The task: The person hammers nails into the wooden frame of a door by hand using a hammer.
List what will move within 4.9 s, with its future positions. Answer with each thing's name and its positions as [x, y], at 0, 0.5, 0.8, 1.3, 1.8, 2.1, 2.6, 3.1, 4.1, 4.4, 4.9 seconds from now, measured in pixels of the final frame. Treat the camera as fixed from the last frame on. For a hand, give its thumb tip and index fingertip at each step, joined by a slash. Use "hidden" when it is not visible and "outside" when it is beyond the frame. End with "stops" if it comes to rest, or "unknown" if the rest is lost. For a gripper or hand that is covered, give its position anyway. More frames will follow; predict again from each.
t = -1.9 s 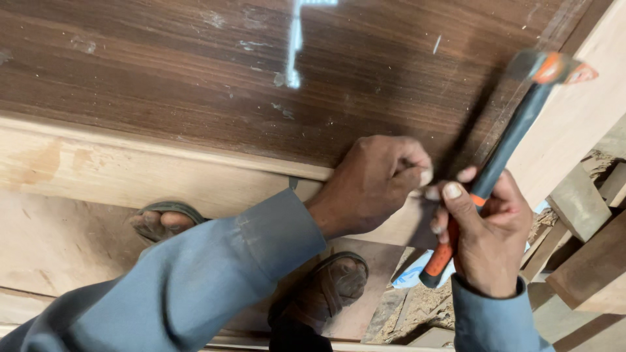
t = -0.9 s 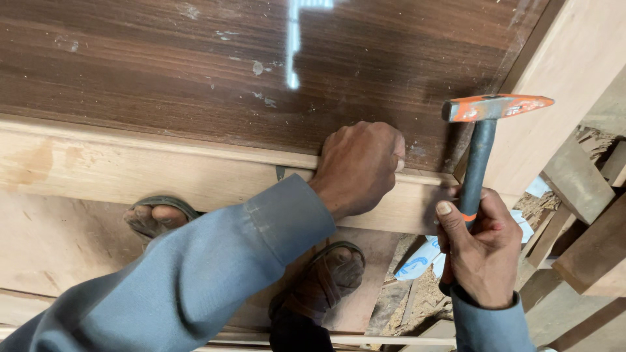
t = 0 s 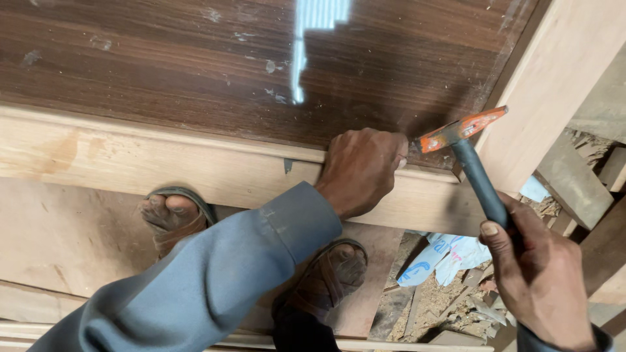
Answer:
left hand: [399, 153]/[393, 167] [391, 154]/[385, 168] [391, 156]/[385, 174] [388, 159]/[389, 169] [386, 165]/[382, 174] [389, 166]/[386, 169] [391, 166]/[389, 172] [398, 161]/[388, 172] [393, 169]/[378, 184] [393, 165]/[383, 177] [393, 162]/[379, 181]
right hand: [485, 229]/[496, 196] [481, 223]/[489, 188] [493, 221]/[500, 188] [496, 216]/[496, 185] [498, 209]/[501, 182] [507, 204]/[509, 177] [517, 191]/[518, 168] [550, 203]/[549, 177] [540, 212]/[528, 184] [529, 223]/[521, 193] [536, 201]/[525, 178]

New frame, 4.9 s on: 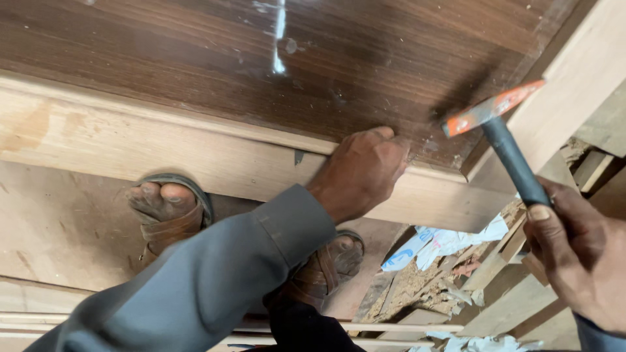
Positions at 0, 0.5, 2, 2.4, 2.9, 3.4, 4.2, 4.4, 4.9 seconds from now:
left hand: [407, 156]/[390, 174] [405, 158]/[404, 152] [400, 150]/[404, 150] [398, 143]/[390, 156] [411, 154]/[398, 156] [407, 143]/[402, 148] [406, 140]/[397, 151] [405, 141]/[393, 157] [400, 144]/[391, 158]
right hand: [538, 206]/[527, 183] [506, 212]/[500, 193] [495, 208]/[493, 185] [504, 209]/[499, 181] [540, 189]/[529, 171] [522, 185]/[510, 174] [529, 192]/[518, 184] [558, 170]/[541, 151] [552, 188]/[535, 163]

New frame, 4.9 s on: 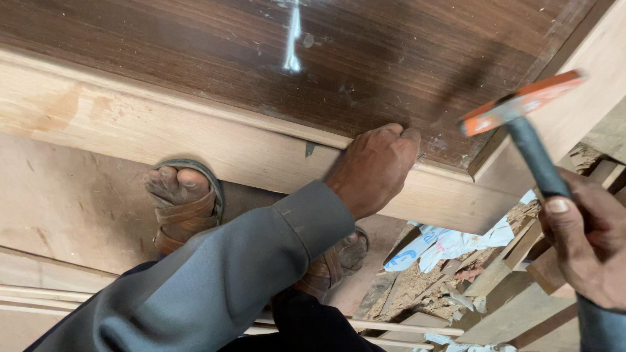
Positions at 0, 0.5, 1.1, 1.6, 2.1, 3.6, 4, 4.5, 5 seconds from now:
left hand: [407, 152]/[397, 165] [408, 149]/[401, 154] [408, 148]/[397, 161] [407, 152]/[400, 148] [405, 151]/[401, 145] [408, 159]/[387, 162] [405, 156]/[390, 158] [404, 151]/[395, 150] [400, 151]/[397, 145]
right hand: [558, 204]/[541, 178] [525, 203]/[513, 179] [569, 183]/[554, 164] [547, 196]/[530, 173] [546, 190]/[525, 173] [553, 194]/[542, 174] [578, 183]/[562, 157] [569, 171]/[551, 153] [536, 191]/[532, 160]

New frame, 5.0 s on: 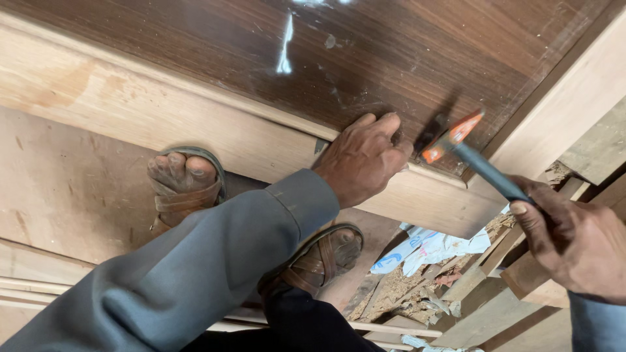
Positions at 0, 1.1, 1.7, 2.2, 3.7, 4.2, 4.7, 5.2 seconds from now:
left hand: [403, 155]/[400, 148] [402, 157]/[392, 156] [403, 162]/[395, 157] [404, 158]/[399, 151] [398, 157]/[387, 158] [397, 156]/[392, 152] [394, 159]/[407, 162] [383, 155]/[405, 155]
right hand: [523, 204]/[522, 175] [557, 207]/[550, 180] [514, 200]/[513, 178] [547, 201]/[533, 175] [538, 204]/[518, 182] [519, 205]/[516, 182] [512, 215]/[512, 190] [481, 223]/[480, 208]

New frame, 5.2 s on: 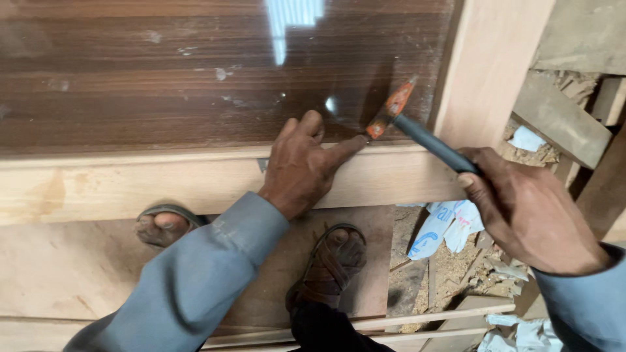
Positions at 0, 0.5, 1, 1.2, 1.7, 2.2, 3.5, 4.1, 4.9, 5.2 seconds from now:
left hand: [339, 148]/[361, 139] [337, 151]/[358, 139] [347, 146]/[340, 143] [351, 149]/[342, 140] [340, 140]/[339, 129] [344, 143]/[340, 139] [339, 144]/[358, 137] [353, 149]/[342, 142] [349, 146]/[332, 151] [345, 145]/[333, 150]
right hand: [464, 177]/[462, 160] [464, 167]/[470, 150] [469, 171]/[472, 152] [460, 163]/[464, 141] [496, 151]/[490, 140] [494, 166]/[487, 136] [464, 175]/[467, 150] [440, 194]/[448, 168] [454, 178]/[458, 153] [441, 177]/[444, 153]

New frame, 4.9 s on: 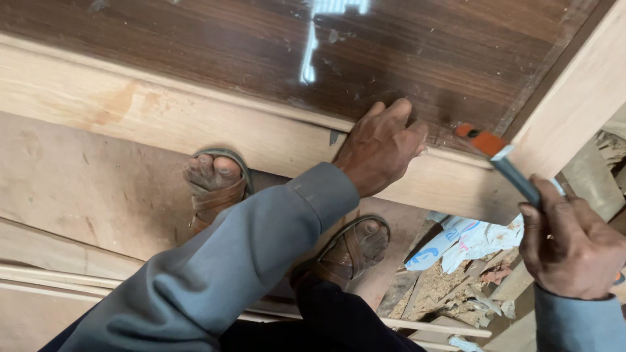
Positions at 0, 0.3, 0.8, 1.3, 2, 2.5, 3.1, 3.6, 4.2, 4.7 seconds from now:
left hand: [425, 150]/[404, 150] [423, 147]/[406, 150] [412, 142]/[431, 142] [410, 145]/[426, 143] [417, 148]/[427, 132] [436, 142]/[427, 148] [434, 145]/[423, 148] [424, 138]/[425, 133] [431, 138]/[426, 133] [501, 271]/[503, 247]
right hand: [521, 207]/[532, 184] [510, 202]/[520, 180] [548, 190]/[542, 173] [559, 183]/[541, 169] [530, 194]/[526, 185] [524, 195]/[527, 181] [531, 180]/[528, 162] [527, 187]/[528, 170] [515, 200]/[508, 181] [504, 273]/[503, 254]

